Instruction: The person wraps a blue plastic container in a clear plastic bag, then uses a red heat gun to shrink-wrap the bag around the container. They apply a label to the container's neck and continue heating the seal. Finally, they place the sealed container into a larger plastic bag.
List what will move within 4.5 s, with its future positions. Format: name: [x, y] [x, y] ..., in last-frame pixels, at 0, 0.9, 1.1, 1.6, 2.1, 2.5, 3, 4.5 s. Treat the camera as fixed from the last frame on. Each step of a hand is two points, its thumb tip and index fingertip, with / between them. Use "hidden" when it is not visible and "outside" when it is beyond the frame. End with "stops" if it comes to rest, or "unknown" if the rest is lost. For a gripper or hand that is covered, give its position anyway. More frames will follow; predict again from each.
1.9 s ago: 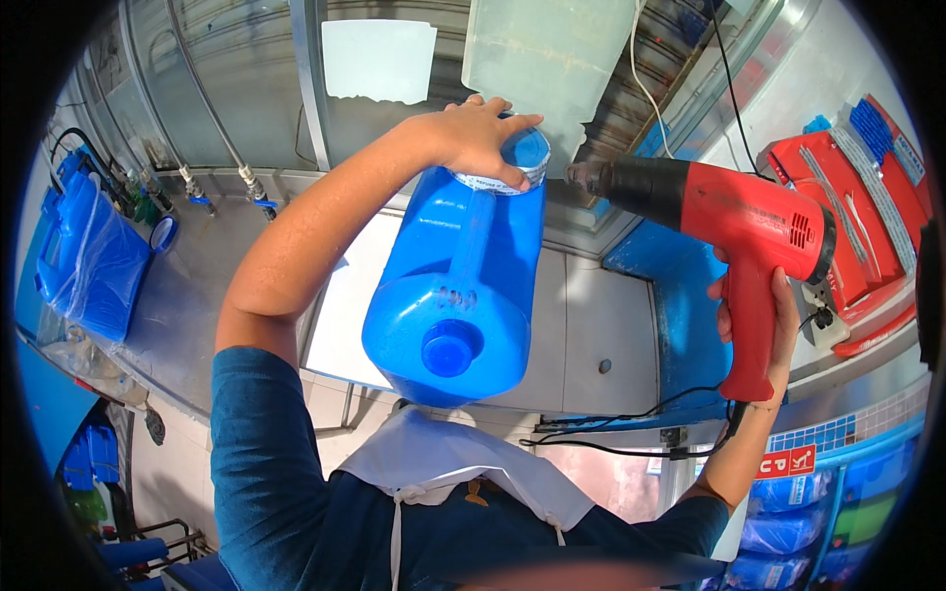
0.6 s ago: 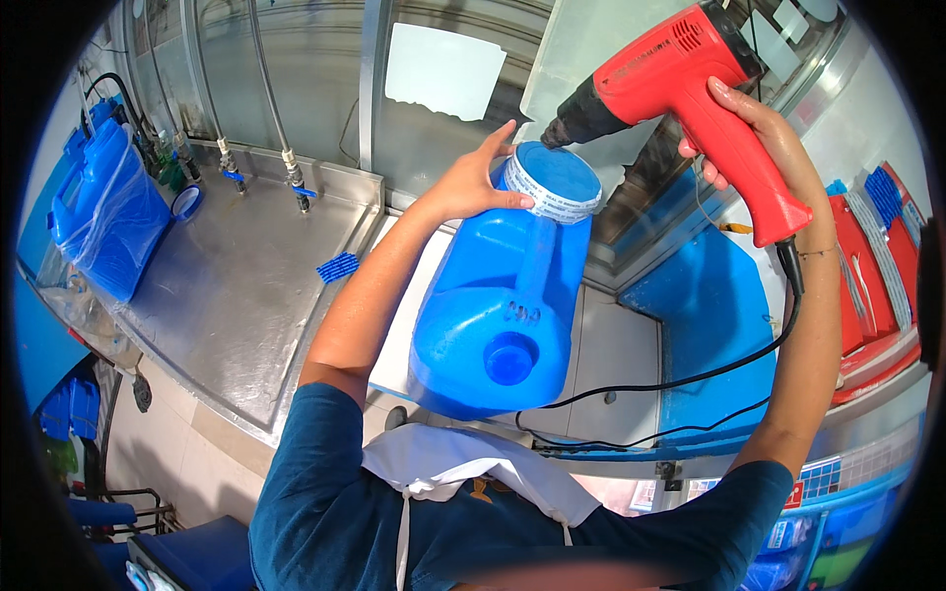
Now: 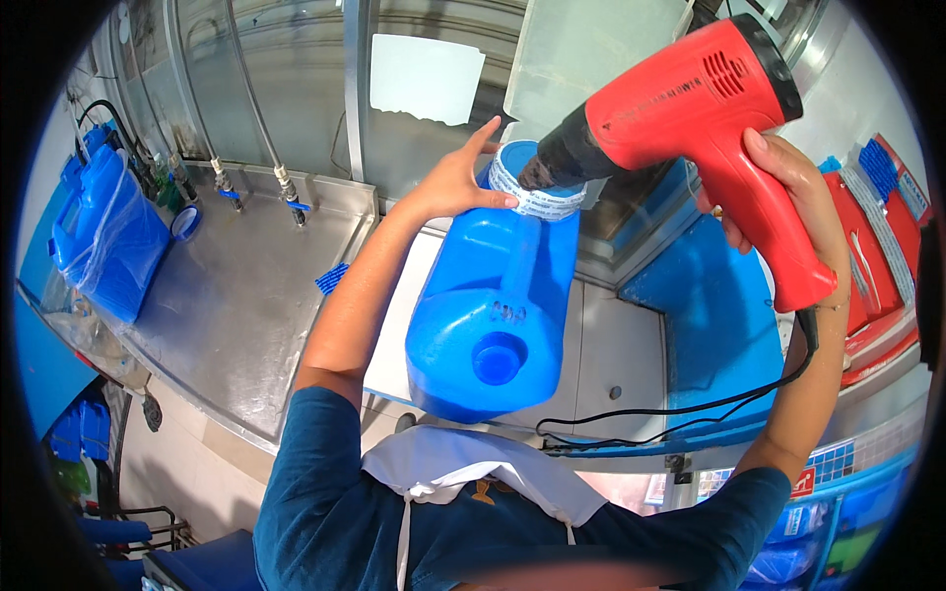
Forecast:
red heat gun: [683, 118] [753, 228] [754, 237] [760, 232] [762, 236] [761, 232] [757, 191] [734, 297]
left hand: [516, 207]/[496, 117] [553, 171]/[567, 156] [541, 151]/[526, 139] [553, 161]/[544, 151] [546, 154]/[529, 142] [544, 142]/[538, 137] [487, 117]/[490, 117] [513, 128]/[496, 130]
right hand: [747, 121]/[712, 161] [795, 249]/[747, 255] [797, 265]/[746, 265] [810, 268]/[753, 272] [809, 282]/[753, 285] [805, 266]/[752, 271] [800, 205]/[764, 240] [751, 336]/[722, 309]

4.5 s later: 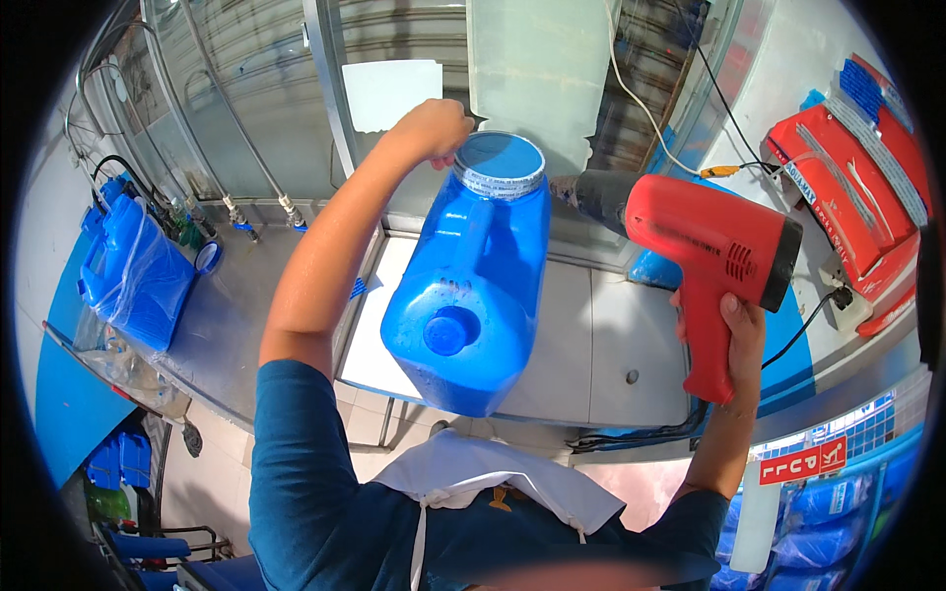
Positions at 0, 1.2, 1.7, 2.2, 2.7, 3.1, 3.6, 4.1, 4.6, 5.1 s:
blue plastic water container: [467, 281] [478, 275] [481, 283] [475, 289] [476, 287] [485, 284] [485, 276] [488, 278] [487, 275] [486, 286]
red heat gun: [702, 244] [693, 263] [639, 317] [631, 323] stops
left hand: [471, 126]/[460, 131] [447, 323]/[439, 271] [448, 315]/[433, 269] [448, 314]/[436, 267] [455, 315]/[443, 267] [463, 317]/[450, 268] [471, 319]/[458, 271] [473, 321]/[460, 272] [467, 320]/[454, 271] [460, 318]/[448, 269]
right hand: [731, 284]/[702, 264] [701, 304]/[680, 289] [633, 343]/[653, 318] [632, 301]/[642, 279] [457, 147]/[447, 116] [455, 139]/[458, 125] [462, 154]/[485, 134] [486, 168]/[487, 135] [493, 189]/[467, 139] [468, 184]/[467, 137]

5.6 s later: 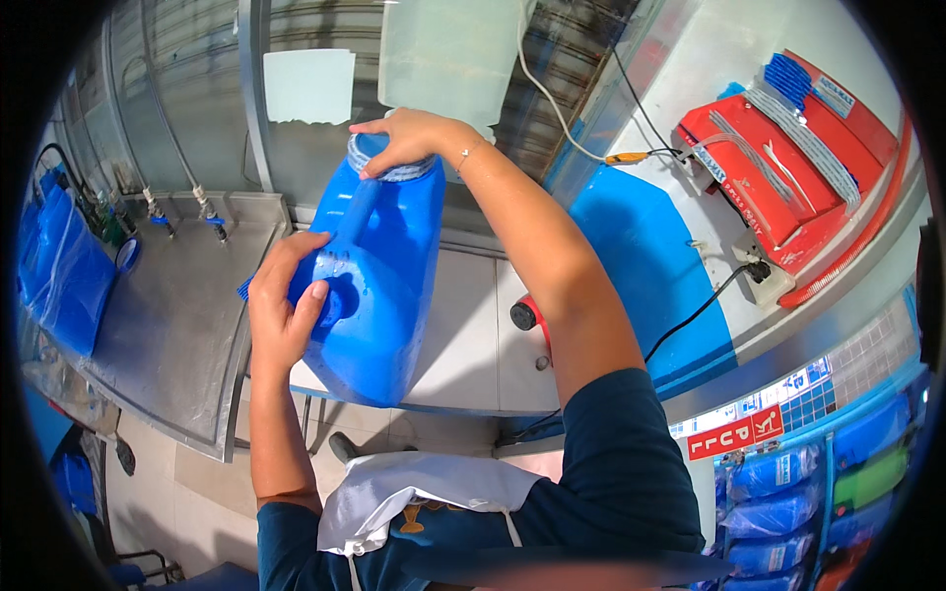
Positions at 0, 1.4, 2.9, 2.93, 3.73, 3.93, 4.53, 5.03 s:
small blue cap seal sleeve: hidden hidden hidden hidden hidden hidden [202, 567] [273, 437]
left hand: [330, 283]/[321, 241] outside unknown
right hand: [365, 182]/[357, 132] [193, 582]/[174, 576] outside outside unknown

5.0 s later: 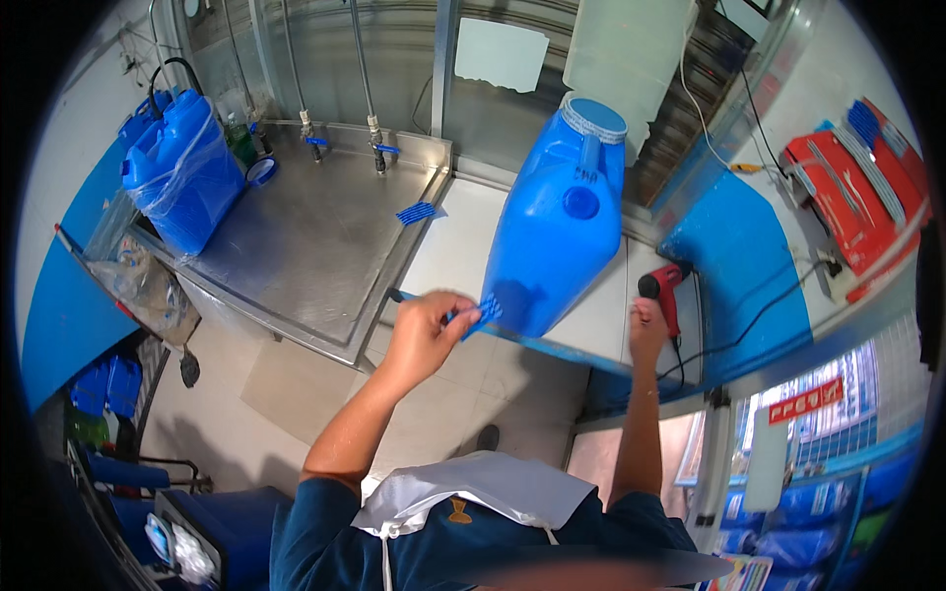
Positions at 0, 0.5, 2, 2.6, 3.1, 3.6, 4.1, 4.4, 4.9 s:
red heat gun: [664, 285] [662, 282] [737, 320] [708, 325] [724, 293] [741, 274] [735, 272] [667, 297] [668, 290]
small blue cap seal sleeve: [476, 315] [556, 188] [580, 204] stops
left hand: [472, 314]/[466, 310] [551, 201]/[536, 204] [582, 225]/[576, 172] [542, 223]/[556, 152] [454, 256]/[458, 205] [447, 278]/[458, 251] [492, 272]/[502, 241] [482, 290]/[493, 262] [474, 305]/[480, 280]
right hand: [631, 310]/[634, 302] [656, 305]/[671, 292] [754, 403]/[741, 347] [711, 413]/[712, 354] [731, 393]/[734, 333] [759, 363]/[751, 312] [733, 330]/[729, 307] [666, 325]/[677, 308] [661, 313]/[677, 296]

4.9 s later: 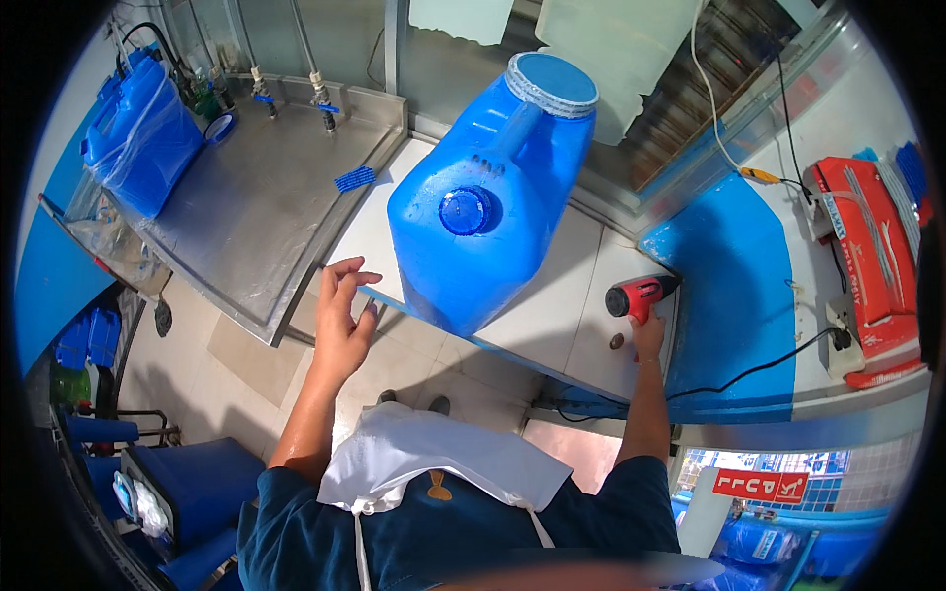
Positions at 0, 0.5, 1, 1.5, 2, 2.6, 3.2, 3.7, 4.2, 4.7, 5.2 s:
blue plastic water container: [485, 198] [485, 198] [535, 213] [533, 223] [493, 242] [509, 255] [514, 261] [519, 258] [532, 248] stops
red heat gun: [640, 295] [608, 342] [608, 342] [608, 342] [608, 342] [608, 342] [608, 342] [608, 342] [644, 300] [643, 289] [694, 359]
white printed seal band: [548, 98] [548, 98] [548, 101] [542, 111] [459, 211] [507, 230] [497, 228] [486, 226] [493, 218] stops
small blue cap seal sleeve: [466, 211] [466, 211] [607, 263] [638, 264] [595, 177] hidden hidden hidden [683, 203] stops
blue printed shrink seal sleeve: [355, 179] [355, 179] [355, 179] [355, 179] [355, 179] [355, 179] [361, 180] [355, 164] [386, 340] [422, 338] [417, 336]
left hand: [367, 309]/[375, 282] [388, 247]/[390, 235] [495, 314]/[471, 288] [469, 317]/[480, 287] [400, 255]/[415, 217] [389, 218]/[393, 211] [358, 177]/[357, 177] [354, 165]/[356, 167] [382, 335]/[374, 328] [415, 329]/[411, 328] [403, 318]/[411, 325]
right hand: [630, 318]/[652, 302] [631, 222]/[633, 210] [569, 143]/[604, 155] [588, 140]/[606, 151] [560, 179]/[573, 175] [604, 168]/[612, 176] [616, 164]/[615, 173] [625, 160]/[623, 159] [649, 323]/[668, 317] [634, 311]/[644, 304] [657, 380]/[666, 371]

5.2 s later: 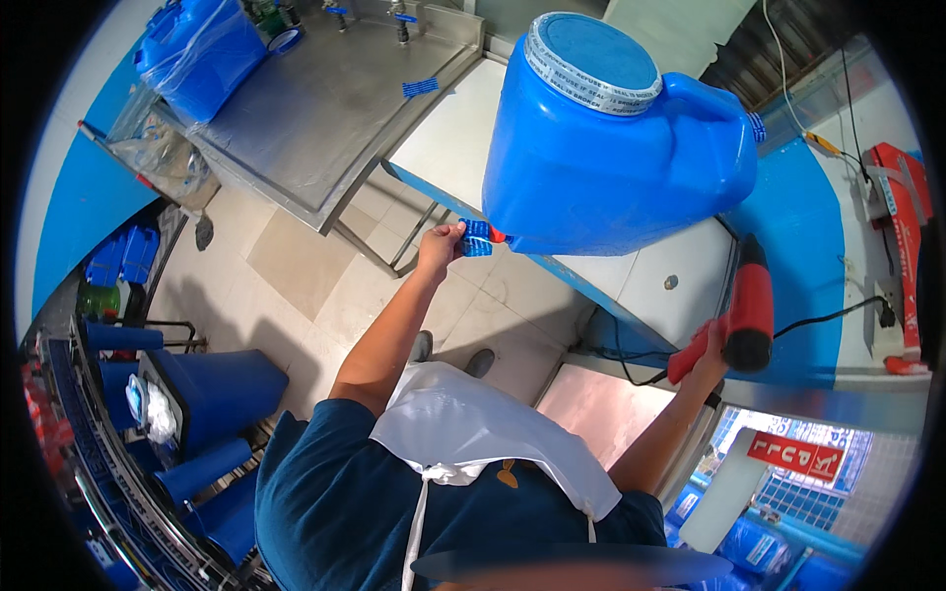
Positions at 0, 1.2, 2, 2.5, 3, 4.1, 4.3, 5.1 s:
red heat gun: [746, 310] [555, 393] [538, 356] [483, 329] [451, 320] [529, 337] [518, 333] [430, 291]
blue printed shrink seal sleeve: [475, 238] [498, 235] stops
left hand: [462, 221]/[468, 229] [500, 244]/[498, 222] [511, 221]/[515, 227] [496, 216]/[505, 227] [486, 208]/[502, 226] [489, 216]/[504, 226] [488, 220]/[502, 230] [382, 286]/[394, 290]
right hand: [710, 322]/[719, 317] [510, 425]/[525, 406] [503, 401]/[516, 382] [461, 371]/[485, 345] [445, 370]/[456, 335] [485, 375]/[505, 360] [476, 372]/[500, 354] [416, 341]/[439, 314]

